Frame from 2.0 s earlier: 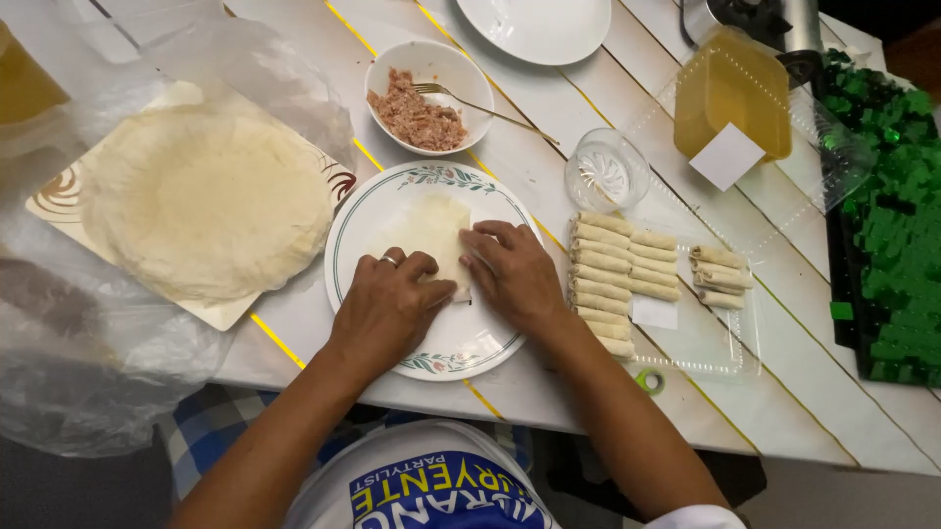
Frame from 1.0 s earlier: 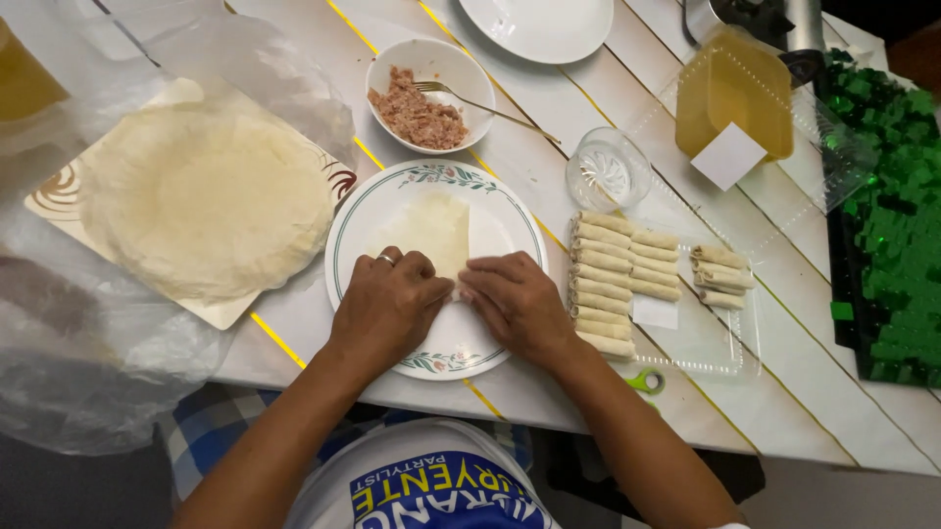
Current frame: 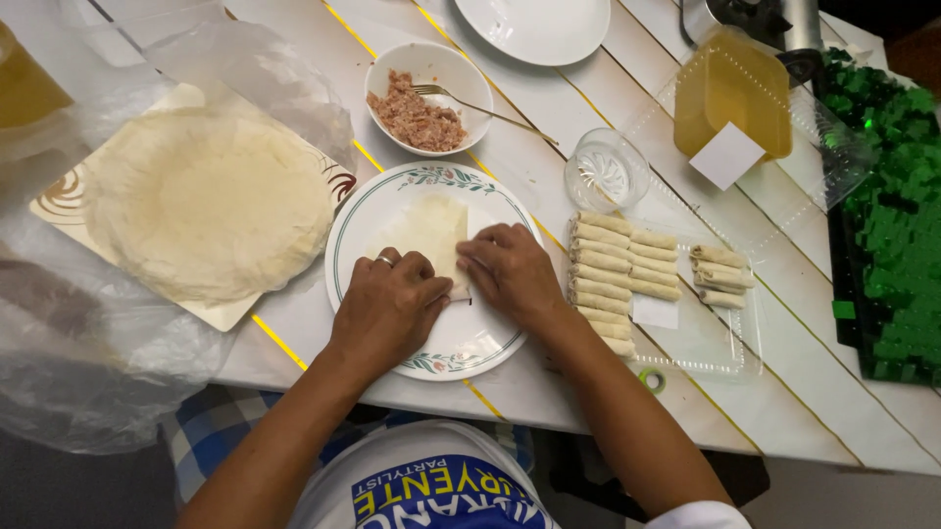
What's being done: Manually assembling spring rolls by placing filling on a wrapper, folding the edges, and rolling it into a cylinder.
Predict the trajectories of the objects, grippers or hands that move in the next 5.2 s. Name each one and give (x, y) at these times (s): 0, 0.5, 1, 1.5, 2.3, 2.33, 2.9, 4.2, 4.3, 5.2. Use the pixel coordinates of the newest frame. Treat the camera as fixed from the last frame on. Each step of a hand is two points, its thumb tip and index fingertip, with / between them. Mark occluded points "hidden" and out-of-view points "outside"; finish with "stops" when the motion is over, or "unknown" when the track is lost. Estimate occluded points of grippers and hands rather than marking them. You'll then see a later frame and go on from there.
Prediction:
left hand: (442, 296)/(445, 287) (438, 290)/(444, 287) (440, 291)/(446, 287) (442, 293)/(447, 287) (384, 297)/(396, 276) (385, 297)/(396, 279) (385, 280)/(388, 283) (413, 286)/(423, 255) (417, 288)/(427, 260) (428, 307)/(441, 290)
right hand: (462, 260)/(458, 247) (469, 274)/(461, 267) (459, 268)/(458, 262) (464, 246)/(460, 239) (444, 294)/(440, 287) (443, 293)/(438, 286) (437, 291)/(420, 279) (444, 286)/(428, 279) (446, 281)/(432, 274) (447, 259)/(448, 234)

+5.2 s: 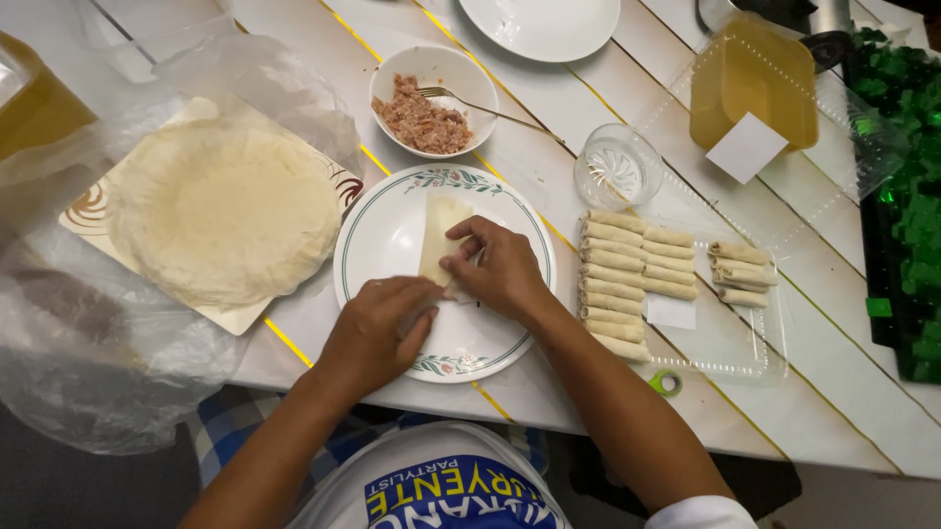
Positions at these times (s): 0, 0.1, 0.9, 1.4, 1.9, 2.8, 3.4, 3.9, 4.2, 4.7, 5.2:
left hand: (431, 310)/(444, 293) (411, 292)/(429, 277) (438, 322)/(438, 283) (442, 330)/(439, 284) (449, 338)/(443, 280) (446, 316)/(449, 288) (451, 320)/(454, 289) stops
right hand: (452, 261)/(453, 236) (452, 260)/(453, 235) (454, 251)/(456, 225) (449, 243)/(436, 232) (440, 250)/(424, 238) (444, 250)/(424, 240) (489, 247)/(466, 240) (592, 209)/(610, 178) (591, 201)/(602, 185) (594, 210)/(601, 185) (432, 270)/(414, 218)

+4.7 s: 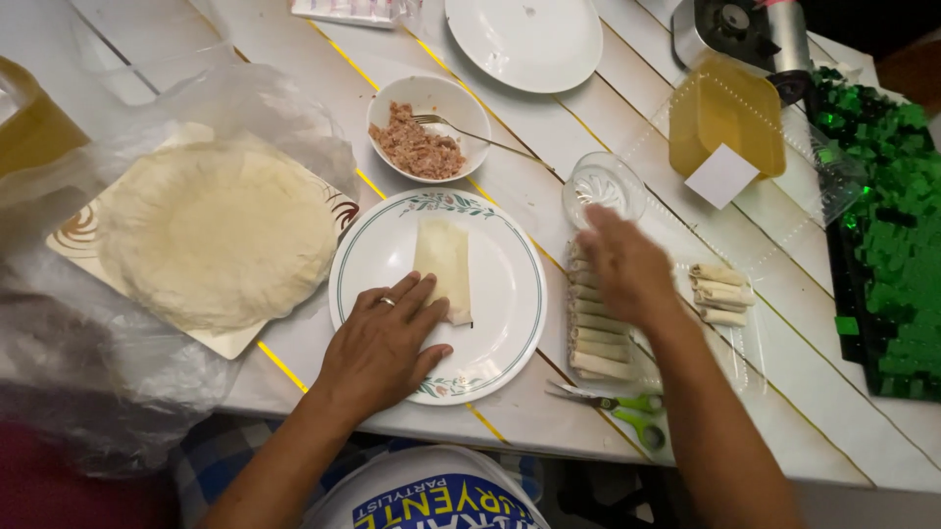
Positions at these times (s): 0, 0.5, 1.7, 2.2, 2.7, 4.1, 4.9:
left hand: (448, 346)/(447, 309) (447, 346)/(444, 310) (445, 349)/(449, 308) (449, 349)/(450, 304) (448, 347)/(444, 308) (446, 350)/(450, 307) (440, 353)/(440, 290)
right hand: (584, 234)/(589, 210) (428, 292)/(410, 241) (454, 311)/(447, 246) (448, 298)/(433, 244) (427, 297)/(410, 245) (453, 336)/(437, 271) (460, 361)/(447, 292)

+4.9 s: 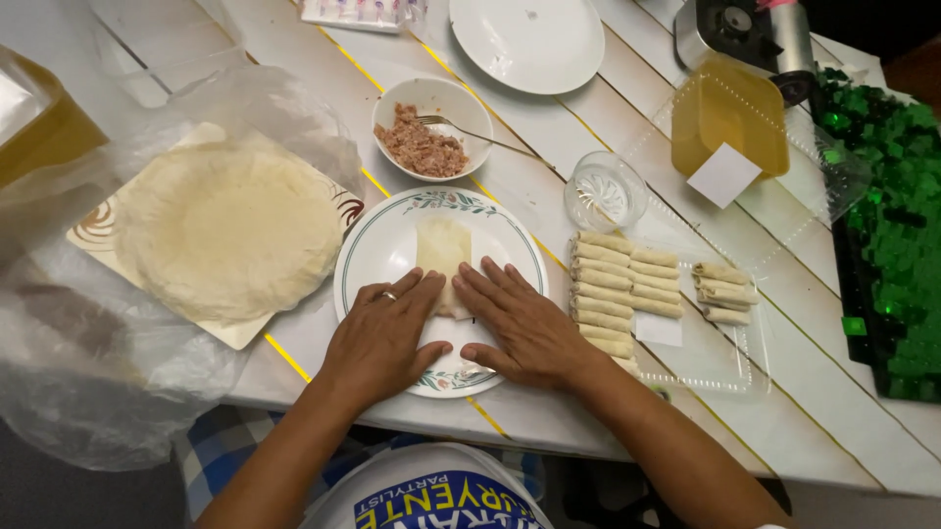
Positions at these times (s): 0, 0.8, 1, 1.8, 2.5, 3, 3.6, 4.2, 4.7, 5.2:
left hand: (442, 345)/(443, 284) (426, 356)/(434, 274) (426, 357)/(434, 274) (429, 360)/(431, 276) (427, 357)/(434, 277) (426, 359)/(434, 276) (423, 350)/(434, 272) (422, 351)/(435, 280) (424, 351)/(440, 290) (418, 333)/(431, 292)
right hand: (461, 352)/(449, 286) (424, 317)/(423, 311) (425, 314)/(430, 315) (537, 271)/(536, 257) (595, 211)/(596, 218) (602, 231)/(593, 222) (426, 315)/(423, 308) (454, 324)/(456, 305) (448, 327)/(454, 306) (451, 319)/(449, 304)

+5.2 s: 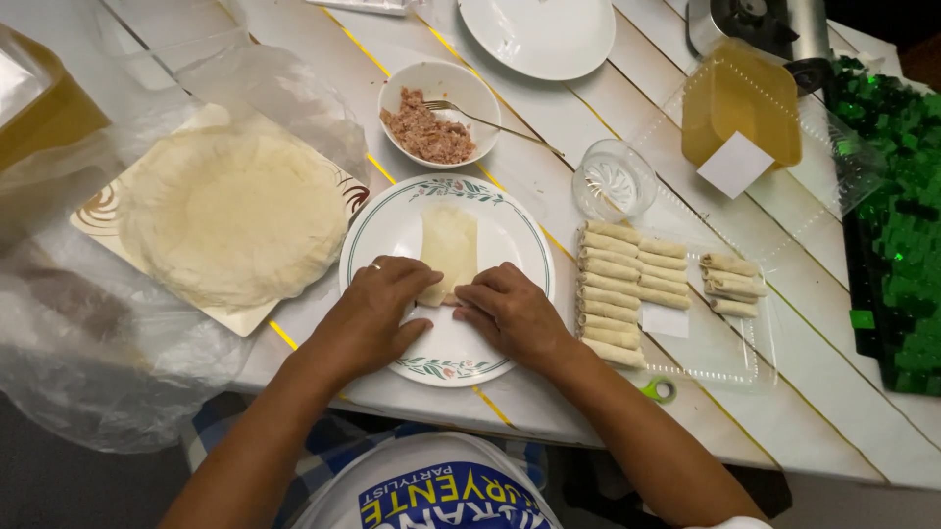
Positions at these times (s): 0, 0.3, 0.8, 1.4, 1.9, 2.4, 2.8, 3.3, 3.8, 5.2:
left hand: (425, 321)/(438, 280) (432, 305)/(438, 299) (433, 294)/(437, 293) (436, 288)/(438, 279) (433, 270)/(433, 261) (431, 282)/(439, 265) (428, 282)/(434, 275) (430, 279)/(436, 273) (435, 277)/(437, 273) (439, 274)/(446, 267)
right hand: (458, 307)/(456, 292) (462, 305)/(460, 294) (462, 298)/(460, 292) (466, 296)/(464, 283) (468, 283)/(470, 271) (470, 282)/(472, 275) (484, 265)/(479, 259) (465, 283)/(462, 272) (464, 281)/(460, 271) (474, 280)/(469, 269)

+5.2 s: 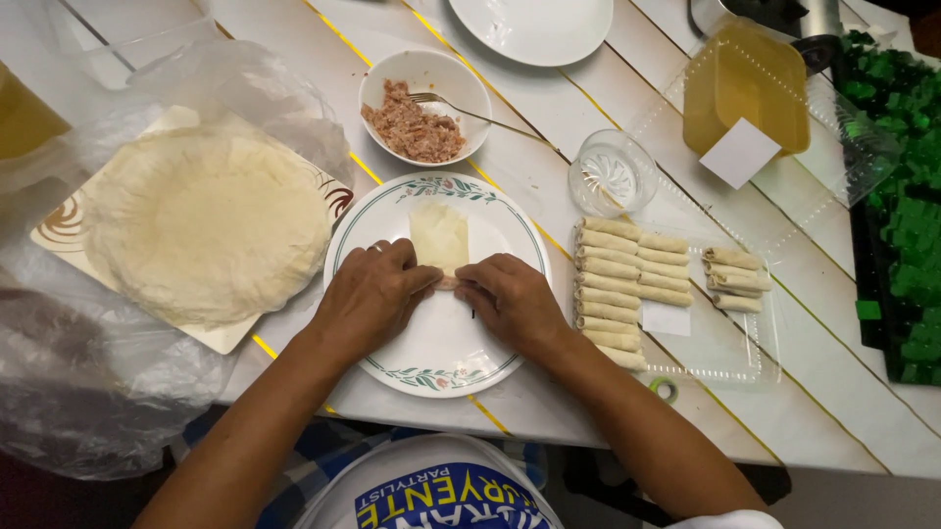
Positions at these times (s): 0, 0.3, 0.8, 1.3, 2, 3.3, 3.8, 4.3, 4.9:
left hand: (427, 282)/(435, 274) (424, 290)/(432, 270) (414, 293)/(418, 282) (412, 295)/(420, 269) (409, 291)/(415, 273) (413, 285)/(424, 284) (415, 283)/(424, 283) (416, 282)/(425, 281) (416, 290)/(427, 278)

